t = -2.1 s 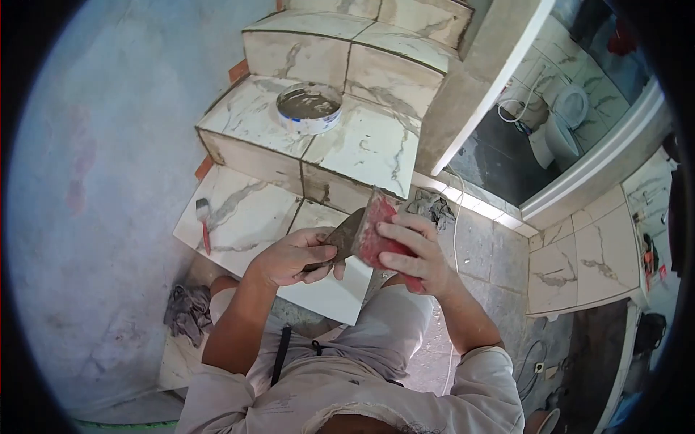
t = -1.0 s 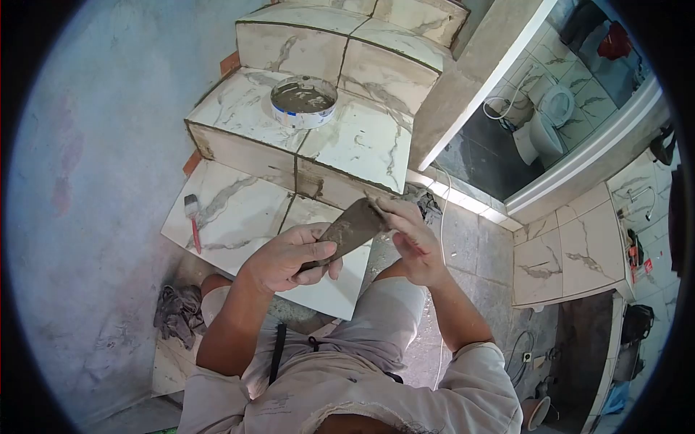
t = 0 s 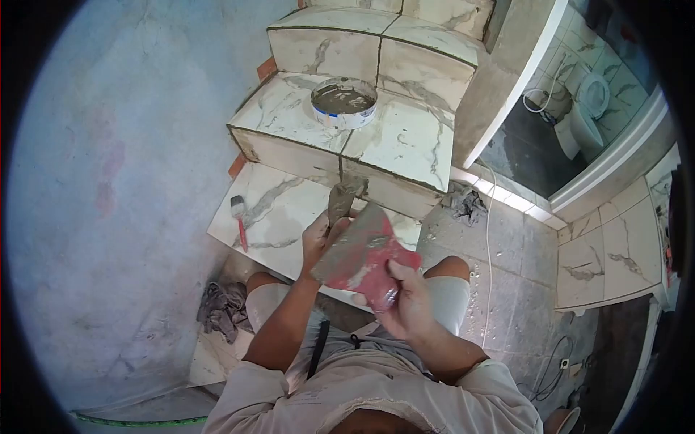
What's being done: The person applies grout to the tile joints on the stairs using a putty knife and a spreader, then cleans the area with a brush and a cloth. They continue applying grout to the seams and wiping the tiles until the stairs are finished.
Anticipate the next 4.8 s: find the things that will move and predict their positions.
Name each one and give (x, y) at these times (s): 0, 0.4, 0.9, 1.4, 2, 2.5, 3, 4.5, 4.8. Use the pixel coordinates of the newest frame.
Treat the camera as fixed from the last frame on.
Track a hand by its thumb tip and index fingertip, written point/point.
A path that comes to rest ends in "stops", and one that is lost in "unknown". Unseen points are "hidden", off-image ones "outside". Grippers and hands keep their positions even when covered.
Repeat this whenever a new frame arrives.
metal putty knife: (340, 204) (330, 208) (94, 232) (47, 187) hidden hidden hidden hidden hidden
red plastic grout spreader: (366, 258) (327, 261) (282, 198) (248, 174) (248, 169) (245, 160) (248, 164) (239, 175) (244, 176)
left hand: (344, 217)/(350, 207) (327, 239)/(323, 215) (93, 235)/(89, 216) (48, 208)/(44, 193) (43, 228)/(44, 234) (46, 219)/(42, 223) (51, 209)/(43, 201) (50, 216)/(46, 207) (42, 227)/(44, 224)
right hand: (398, 257)/(376, 242) (355, 264)/(334, 250) (286, 208)/(280, 184) (240, 180)/(241, 166) (238, 175)/(242, 170) (244, 163)/(250, 161) (246, 171)/(251, 168) (251, 182)/(236, 180) (254, 180)/(240, 178)

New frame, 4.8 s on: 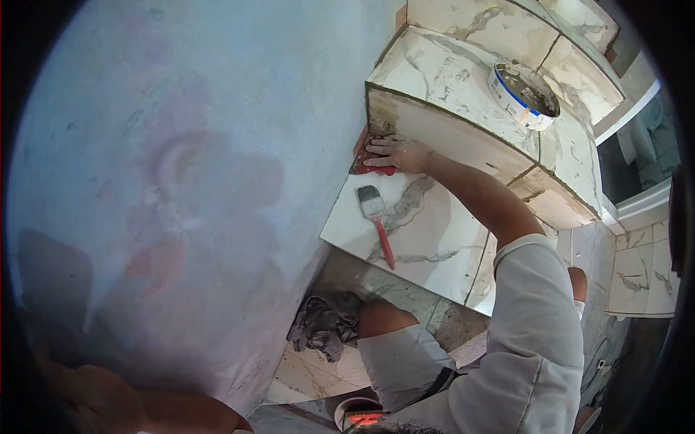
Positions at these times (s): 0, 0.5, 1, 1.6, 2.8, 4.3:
red plastic grout spreader: (371, 157) (373, 155) (372, 156) (371, 164) (370, 162) (370, 172)
right hand: (387, 164)/(367, 160) (394, 152)/(370, 156) (393, 152)/(375, 157) (384, 174)/(375, 157) (372, 172)/(368, 169) (390, 186)/(366, 177)

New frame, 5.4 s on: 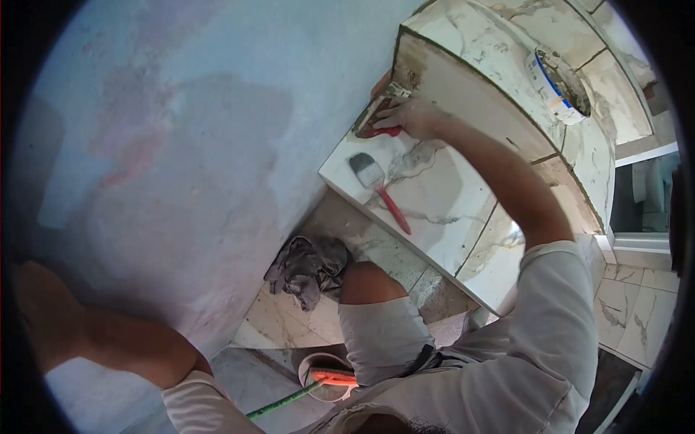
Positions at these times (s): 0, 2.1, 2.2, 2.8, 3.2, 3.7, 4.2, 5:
metal putty knife: hidden hidden hidden (325, 142) (524, 165) (576, 120) (566, 94) (568, 91)
red plastic grout spreader: (379, 117) hidden (390, 115) (612, 224) (600, 112) (601, 125) (597, 125) (589, 125)

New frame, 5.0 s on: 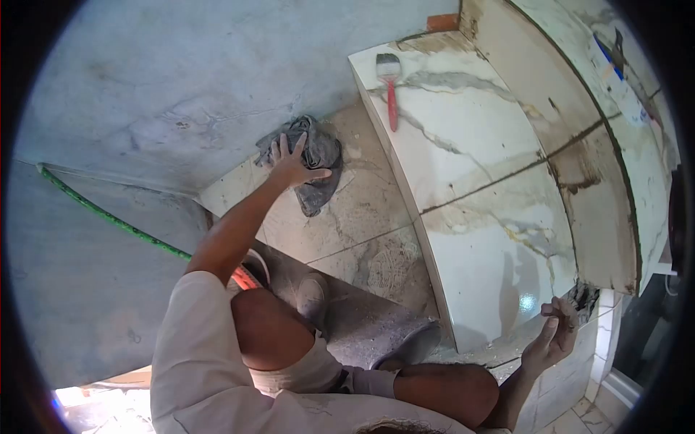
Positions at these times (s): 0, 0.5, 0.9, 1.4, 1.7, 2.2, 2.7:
gray cloth: (305, 161) (347, 149) (371, 235) (350, 128) (377, 211) (361, 225) (383, 314)
left hand: (330, 171)/(301, 132) (375, 160)/(366, 129) (365, 235)/(372, 206) (372, 135)/(350, 106) (395, 231)/(383, 206) (386, 247)/(385, 219) (396, 323)/(389, 305)
right hand: (555, 317)/(561, 299) (533, 345)/(542, 339) (480, 313)/(496, 300) outside (532, 423)/(542, 418) (530, 396)/(537, 389) (524, 367)/(528, 361)

